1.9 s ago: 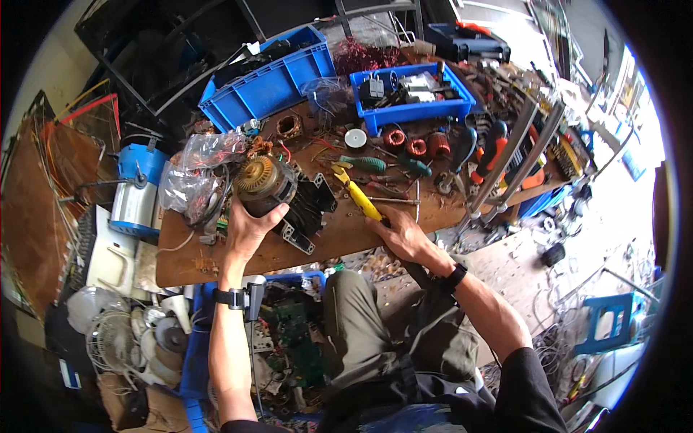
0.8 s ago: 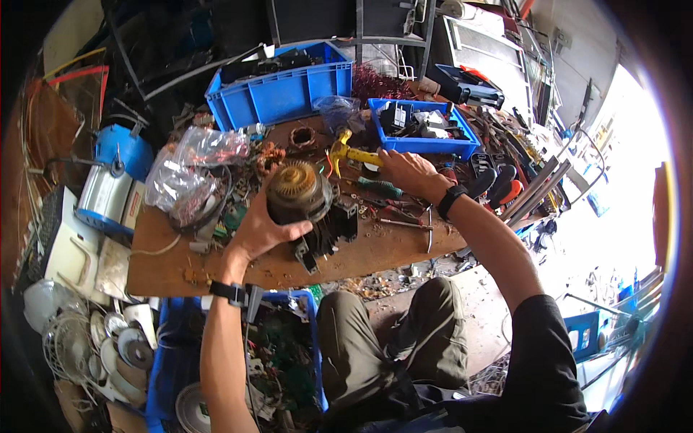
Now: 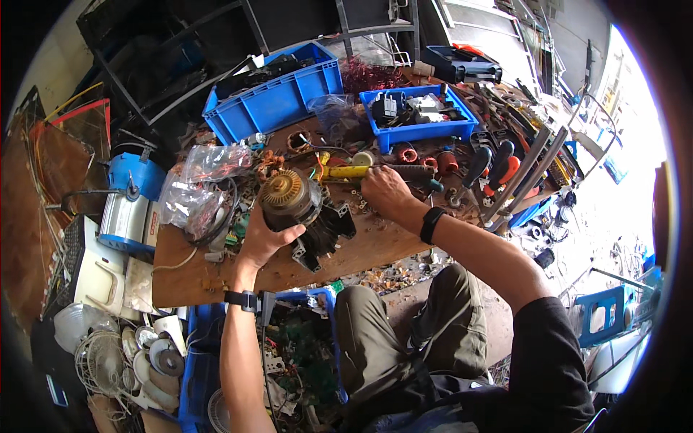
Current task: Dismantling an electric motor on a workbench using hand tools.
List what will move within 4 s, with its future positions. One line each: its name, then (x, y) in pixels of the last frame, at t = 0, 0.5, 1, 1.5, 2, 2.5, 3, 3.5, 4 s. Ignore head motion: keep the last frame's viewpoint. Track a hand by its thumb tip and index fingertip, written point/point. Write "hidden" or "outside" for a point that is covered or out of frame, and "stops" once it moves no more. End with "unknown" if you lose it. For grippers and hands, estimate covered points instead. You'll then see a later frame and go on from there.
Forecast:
green-handled screwdriver: (367, 176) (366, 174) (386, 265) (368, 255) (365, 255) (370, 260) (404, 205) (390, 191) (390, 191)
left hand: (304, 229)/(283, 182) (310, 222)/(291, 177) (309, 223)/(285, 185) (309, 223)/(284, 187) (310, 222)/(284, 183) (302, 225)/(281, 191) (300, 223)/(274, 189) (299, 224)/(275, 192) (294, 226)/(271, 194)
right hand: (368, 190)/(371, 188) (382, 192)/(382, 165) (403, 288)/(403, 267) (384, 273)/(382, 263) (381, 270)/(376, 267) (385, 272)/(375, 276) (416, 223)/(415, 201) (408, 220)/(403, 203) (402, 225)/(403, 206)

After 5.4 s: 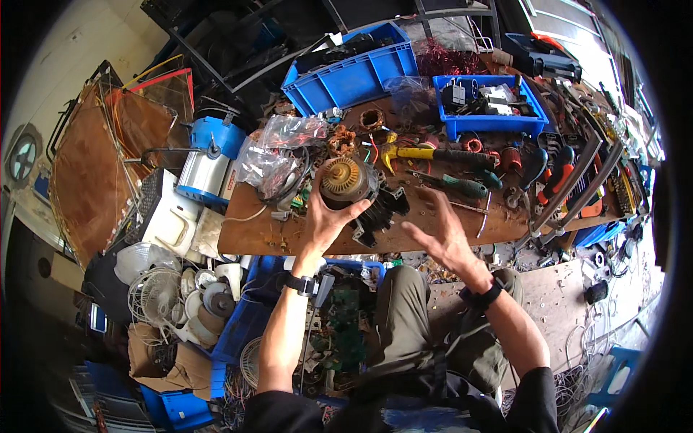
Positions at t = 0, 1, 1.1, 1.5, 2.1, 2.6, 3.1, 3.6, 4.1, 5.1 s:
black electric motor with brass impeller: (355, 192) (361, 214) (360, 215) (371, 216) (369, 213) (354, 215) (351, 216) (368, 211) (378, 207) (363, 198)
left hand: (369, 203)/(337, 162) (347, 230)/(341, 186) (343, 229)/(341, 186) (377, 245)/(353, 184) (387, 243)/(350, 182) (372, 246)/(331, 188) (370, 249)/(323, 190) (390, 240)/(350, 183) (395, 233)/(355, 179) (384, 219)/(343, 171)
right hand: (405, 227)/(421, 188) (371, 247)/(396, 196) (372, 246)/(397, 197) (382, 246)/(405, 195) (379, 242)/(404, 193) (366, 246)/(389, 197) (366, 247)/(388, 198) (388, 239)/(402, 193) (405, 215)/(426, 188) (395, 203)/(408, 188)

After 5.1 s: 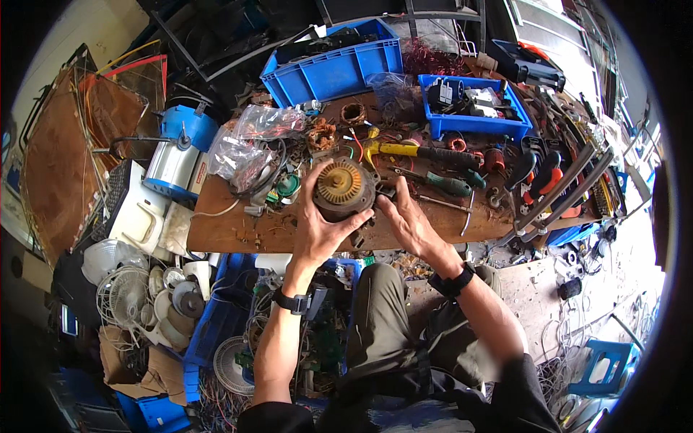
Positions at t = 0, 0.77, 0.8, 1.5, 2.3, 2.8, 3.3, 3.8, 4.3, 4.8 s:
black electric motor with brass impeller: (348, 193) (336, 209) (336, 209) (339, 186) (340, 181) (337, 182) (340, 179) (330, 172) stops
left hand: (371, 216)/(329, 163) (357, 234)/(308, 177) (356, 235)/(307, 178) (349, 193)/(323, 154) (353, 196)/(337, 141) (353, 188)/(328, 147) (342, 167)/(328, 145) (320, 141)/(311, 134) (319, 135)/(308, 126) (318, 136)/(300, 124)
right hand: (381, 199)/(393, 184) (373, 229)/(388, 192) (373, 229)/(388, 192) (370, 192)/(379, 165) (350, 212)/(362, 172) (346, 212)/(362, 173) (384, 190)/(387, 173) (385, 209)/(392, 190) (384, 211)/(386, 194) (384, 209)/(386, 193)

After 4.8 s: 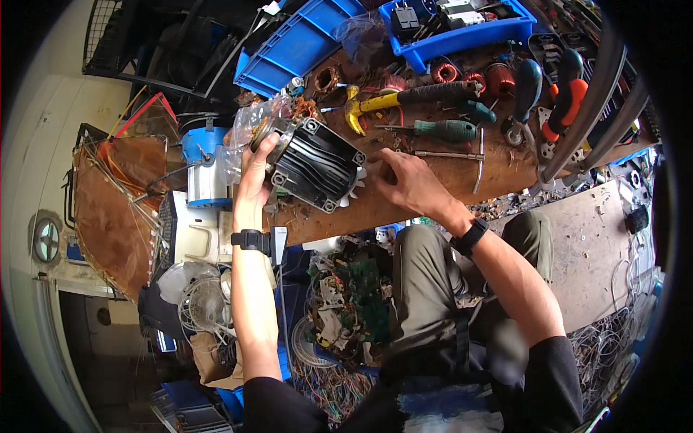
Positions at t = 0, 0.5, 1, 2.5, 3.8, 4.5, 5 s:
black electric motor with brass impeller: (307, 159) (307, 158) (307, 162) (311, 179) (313, 158) (314, 166) (311, 171)
left hand: (273, 134)/(267, 122) (269, 136)/(270, 127) (272, 142)/(270, 130) (302, 181)/(279, 136) (274, 119)/(280, 111) (275, 139)/(274, 125) (291, 161)/(280, 136)
right hand: (378, 178)/(375, 160) (380, 177)/(376, 159) (380, 178)/(378, 160) (372, 190)/(378, 174) (372, 174)/(377, 158) (373, 177)/(378, 164) (375, 182)/(380, 166)

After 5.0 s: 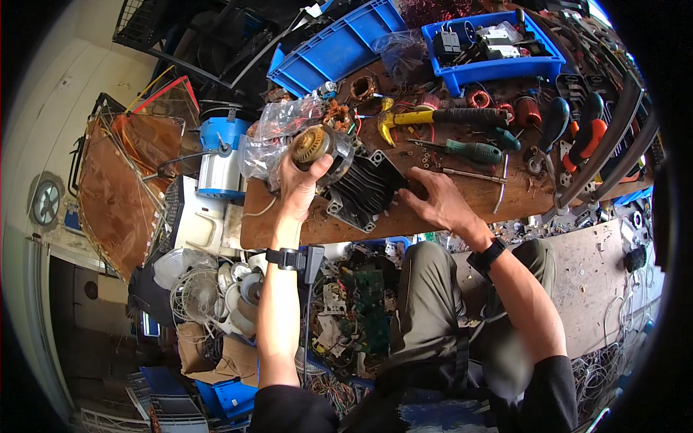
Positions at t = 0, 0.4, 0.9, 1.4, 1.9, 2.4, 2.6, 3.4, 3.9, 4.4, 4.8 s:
black electric motor with brass impeller: (344, 172) (343, 180) (346, 181) (343, 183) (344, 186) (344, 182) (344, 183) (344, 179) (345, 179) (346, 182) (344, 185)
left hand: (330, 158)/(317, 133) (338, 175)/(317, 136) (346, 182)/(319, 141) (345, 188)/(317, 145) (342, 192)/(313, 150) (338, 180)/(314, 140) (337, 180)/(314, 141) (345, 183)/(317, 141) (350, 185)/(322, 142) (361, 197)/(326, 150) (369, 206)/(328, 154)
right hand: (403, 192)/(409, 178) (405, 198)/(408, 183) (403, 194)/(412, 186) (404, 193)/(409, 187) (405, 192)/(407, 185) (408, 188)/(408, 183) (408, 188)/(409, 182) (410, 186)/(412, 179) (412, 187)/(414, 179) (420, 182)/(420, 177) (428, 179)/(430, 171)

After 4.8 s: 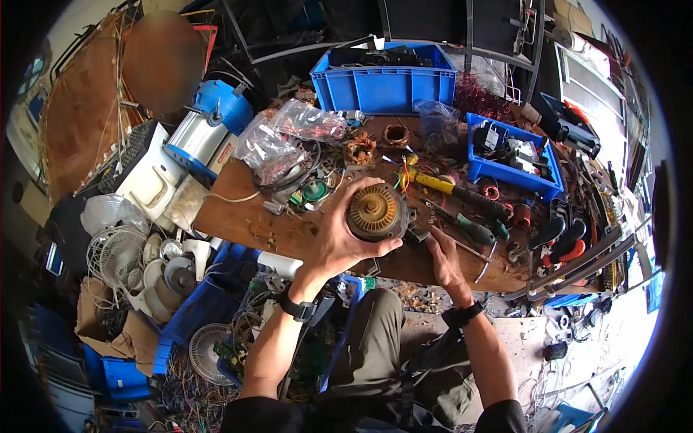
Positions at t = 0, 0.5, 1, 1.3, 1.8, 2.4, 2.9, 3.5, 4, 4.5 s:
black electric motor with brass impeller: (380, 216) (390, 229) (385, 251) (385, 223) (379, 211) (388, 214) (416, 231) (438, 257) (436, 245) (441, 265)
left hand: (397, 245)/(375, 181) (406, 260)/(386, 194) (403, 278)/(383, 211) (410, 252)/(387, 189) (394, 222)/(373, 170) (396, 247)/(374, 157) (399, 253)/(379, 185) (416, 283)/(417, 220) (414, 274)/(410, 214) (420, 287)/(427, 224)
right hand: (428, 238)/(427, 231) (426, 241)/(424, 233) (429, 232)/(427, 238) (451, 211)/(440, 207) (377, 224)/(398, 173) (372, 229)/(403, 181) (432, 246)/(454, 188) (455, 291)/(479, 233) (455, 277)/(476, 221) (456, 301)/(483, 252)

